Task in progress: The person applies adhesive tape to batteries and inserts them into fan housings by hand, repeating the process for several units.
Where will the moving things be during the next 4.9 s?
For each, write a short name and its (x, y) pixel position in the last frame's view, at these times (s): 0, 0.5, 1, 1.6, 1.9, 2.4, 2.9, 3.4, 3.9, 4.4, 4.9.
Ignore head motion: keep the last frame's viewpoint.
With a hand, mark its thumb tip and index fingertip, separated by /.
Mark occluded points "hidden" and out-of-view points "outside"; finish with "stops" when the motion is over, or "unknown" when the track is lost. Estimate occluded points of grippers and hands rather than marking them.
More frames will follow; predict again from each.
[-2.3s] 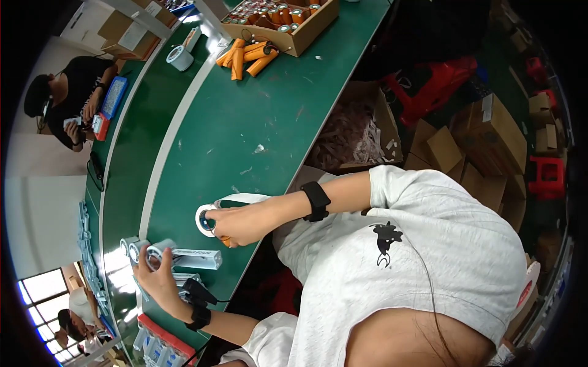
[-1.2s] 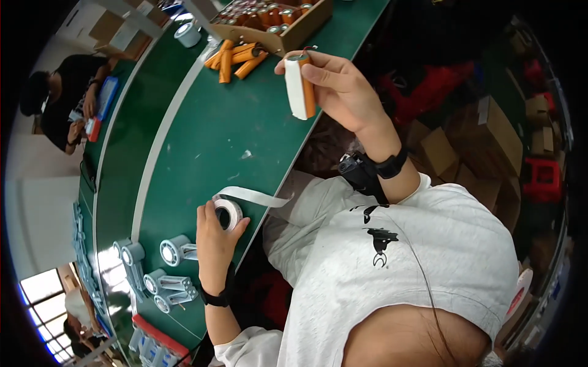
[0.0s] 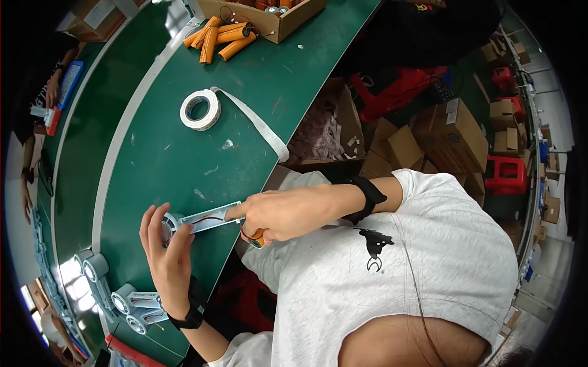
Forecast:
orange battery: (256, 239) (230, 220) (208, 227) (202, 226) (201, 220) (103, 65) (115, 52) (132, 38) hidden hidden hidden
light blue fan housing: (195, 223) (190, 226) (187, 241) (194, 254) (196, 238) (102, 69) outside stops
left hand: (191, 236)/(183, 221) (185, 240)/(184, 235) (182, 233)/(180, 232) (187, 237)/(178, 227) (181, 240)/(168, 204) (100, 100)/(86, 96) (211, 144)/(204, 122) (195, 215)/(194, 205) (196, 211)/(194, 202) stops
right hand: (267, 241)/(260, 236) (236, 215)/(219, 207) (216, 229)/(208, 222) (210, 228)/(198, 223) (198, 226)/(184, 210) (288, 109)/(286, 101) outside (269, 14)/(267, 3) (259, 19)/(237, 11) (248, 12)/(246, 10) (216, 38)/(203, 38)

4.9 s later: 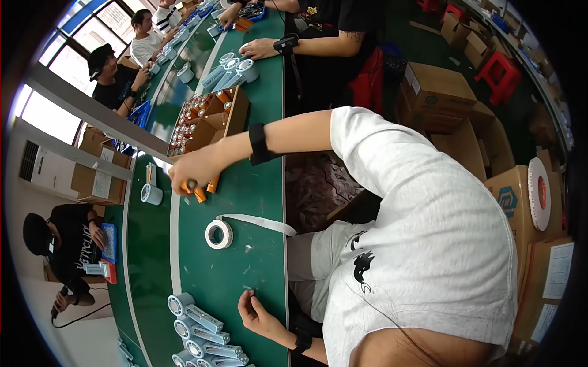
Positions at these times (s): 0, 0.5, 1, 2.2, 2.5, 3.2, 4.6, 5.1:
white tape roll: (219, 234) (219, 234) (219, 234) (217, 231) (220, 268) (209, 349) (242, 300) (245, 274)
bunch of orange batteries: (194, 189) (204, 204) stops
orange battery: (213, 183) (213, 183) (213, 183) (213, 183) (236, 171) (256, 278) (227, 269) (233, 244)
left hand: (251, 298)/(247, 292) (256, 299)/(247, 292) (250, 294)/(242, 286) (226, 235)/(214, 231) (239, 271)/(224, 268) (213, 361)/(198, 349) (260, 302)/(248, 298) (256, 290)/(251, 276)
right hand: (196, 185)/(189, 189) (197, 168)/(180, 174) (175, 150)/(180, 140) (209, 175)/(212, 165) (248, 173)/(249, 171) (256, 299)/(260, 291) (210, 263)/(212, 260) (217, 233)/(220, 232)

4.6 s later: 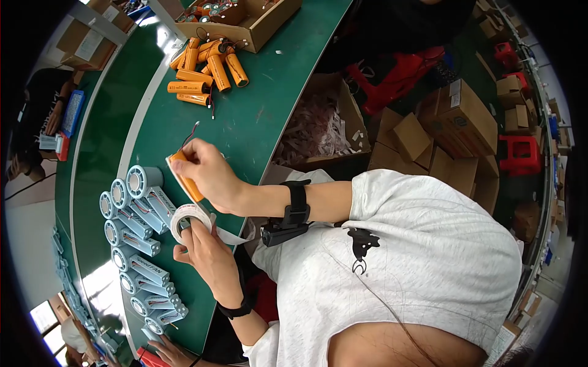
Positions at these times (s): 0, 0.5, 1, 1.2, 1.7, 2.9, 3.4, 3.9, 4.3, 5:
white tape roll: (191, 224) (206, 194) (193, 172) (197, 159) stops
orange battery: (186, 176) (202, 150) (216, 137) (211, 247) hidden (213, 195) (207, 195) (206, 195) (207, 196) hidden
light blue fan housing: (153, 192) (153, 192) (153, 192) (153, 192) (201, 202) (190, 208) (188, 208) (190, 209) (200, 201) (125, 90)
left hand: (209, 228)/(197, 220) (210, 214)/(211, 195) (206, 187)/(204, 180) (163, 186)/(164, 169) (184, 220)/(183, 192) (192, 206)/(187, 206) (190, 208)/(185, 206) (190, 214)/(181, 187) (181, 216)/(177, 182) (140, 145)/(133, 123)
right hand: (168, 163)/(172, 160) (192, 127)/(195, 127) (224, 129)/(209, 122) (222, 254)/(210, 245) (269, 214)/(267, 206) (214, 211)/(205, 199) (216, 210)/(207, 200) (214, 209)/(203, 201) (221, 198)/(199, 193) (174, 111)/(173, 105)

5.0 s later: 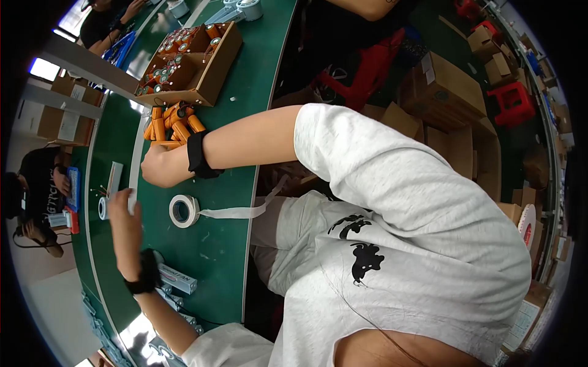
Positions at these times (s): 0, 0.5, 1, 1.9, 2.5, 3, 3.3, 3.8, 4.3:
white tape roll: (184, 210) (171, 245) (165, 316) (189, 277) (232, 251) (196, 240) stops
orange battery: (165, 145) (203, 191) (219, 252) (191, 240) (198, 194) (222, 307) (218, 300) (212, 288) (206, 275)
light blue fan housing: (167, 272) (167, 272) (167, 272) (167, 272) (167, 272) (167, 272) (165, 276) (206, 274) (202, 273)
left hand: (142, 212)/(131, 195) (193, 251)/(180, 244) (176, 312)/(153, 298) (209, 267)/(204, 270) (238, 259)/(234, 254) (183, 237)/(183, 232) (151, 281)/(156, 270) (208, 278)/(206, 270) (207, 276)/(202, 275)
right hand: (162, 176)/(161, 170) (207, 194)/(199, 182) (219, 273)/(212, 258) (179, 243)/(175, 239) (190, 177)/(189, 169) (234, 299)/(218, 298) (226, 290)/(220, 288) (273, 270)/(268, 266) (220, 269)/(199, 264)

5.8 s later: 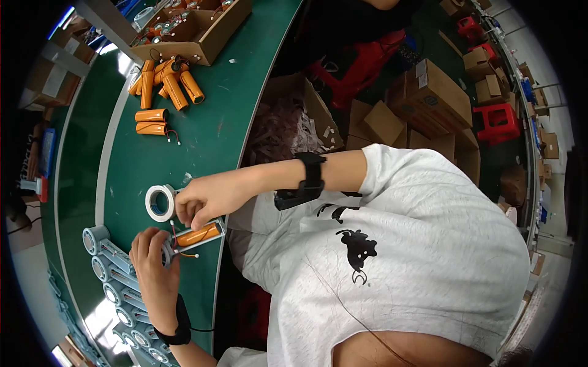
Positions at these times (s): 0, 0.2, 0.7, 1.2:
white tape roll: (161, 203) (161, 203) (161, 203) (145, 228)
orange battery: (198, 235) (100, 197) (94, 131) (94, 131)
light blue fan housing: (184, 242) (94, 210) (88, 150) (88, 150)
orange battery: (152, 116) (152, 116) (155, 136) (161, 166)
left hand: (164, 260)/(154, 227) (97, 230)/(83, 213) (119, 185)/(107, 171) (170, 239)/(150, 225)
right hand: (198, 224)/(185, 216) (204, 142)/(200, 138) (148, 131)/(143, 131) (163, 207)/(163, 182)

